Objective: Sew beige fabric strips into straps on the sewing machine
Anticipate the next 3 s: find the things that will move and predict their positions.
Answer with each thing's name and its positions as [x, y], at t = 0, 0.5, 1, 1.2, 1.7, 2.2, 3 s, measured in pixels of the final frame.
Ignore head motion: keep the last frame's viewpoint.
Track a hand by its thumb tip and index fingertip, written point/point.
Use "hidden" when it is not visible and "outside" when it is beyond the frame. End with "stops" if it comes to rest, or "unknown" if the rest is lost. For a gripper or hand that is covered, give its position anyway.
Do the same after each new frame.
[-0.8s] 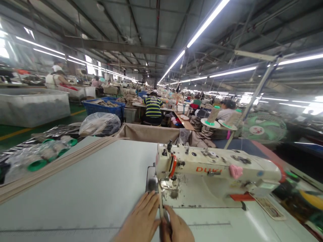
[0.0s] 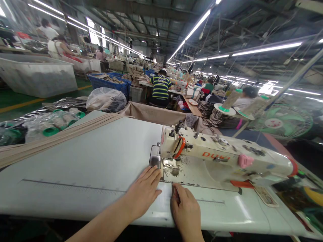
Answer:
beige fabric strip: [162, 171] [162, 166] [159, 152] [158, 147] [156, 135] [148, 136] [147, 145]
left hand: [160, 188]/[163, 172] [161, 179]/[163, 166] [159, 174]/[163, 165] [157, 162]/[162, 159] [160, 155]/[165, 151] [157, 159]/[157, 162] [160, 174]/[162, 174]

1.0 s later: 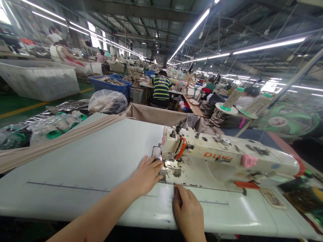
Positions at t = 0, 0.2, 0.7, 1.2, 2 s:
beige fabric strip: [160, 153] [159, 148] [157, 136] [149, 137] [148, 146]
left hand: [161, 175]/[165, 166] [159, 163]/[163, 160] [162, 156]/[167, 152] [158, 160]/[158, 164] [161, 175]/[164, 176]

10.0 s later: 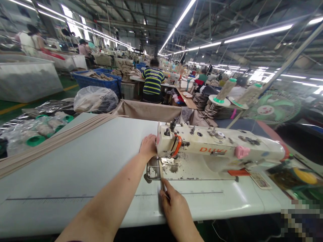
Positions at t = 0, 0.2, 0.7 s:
left hand: [159, 148]/[159, 137] [156, 148]/[160, 141] [155, 144]/[157, 144]

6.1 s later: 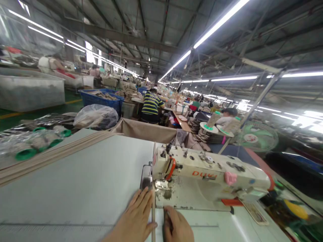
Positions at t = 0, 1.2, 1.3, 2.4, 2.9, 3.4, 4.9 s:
beige fabric strip: [153, 208] [153, 189] [153, 189] [150, 153] [142, 153] [136, 160] [126, 174]
left hand: [154, 221]/[155, 195] [153, 206]/[155, 189] [153, 206]/[155, 188] [152, 176]/[158, 171] [150, 179]/[150, 180] [148, 190]/[149, 192] [153, 225]/[151, 221]

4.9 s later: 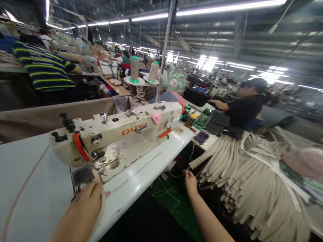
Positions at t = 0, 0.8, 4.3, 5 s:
beige fabric strip: [21, 192] [101, 190] hidden hidden
left hand: [106, 194]/[105, 192] [105, 190]/[107, 184] unknown
right hand: [184, 165]/[183, 170] [195, 164]/[196, 167] unknown

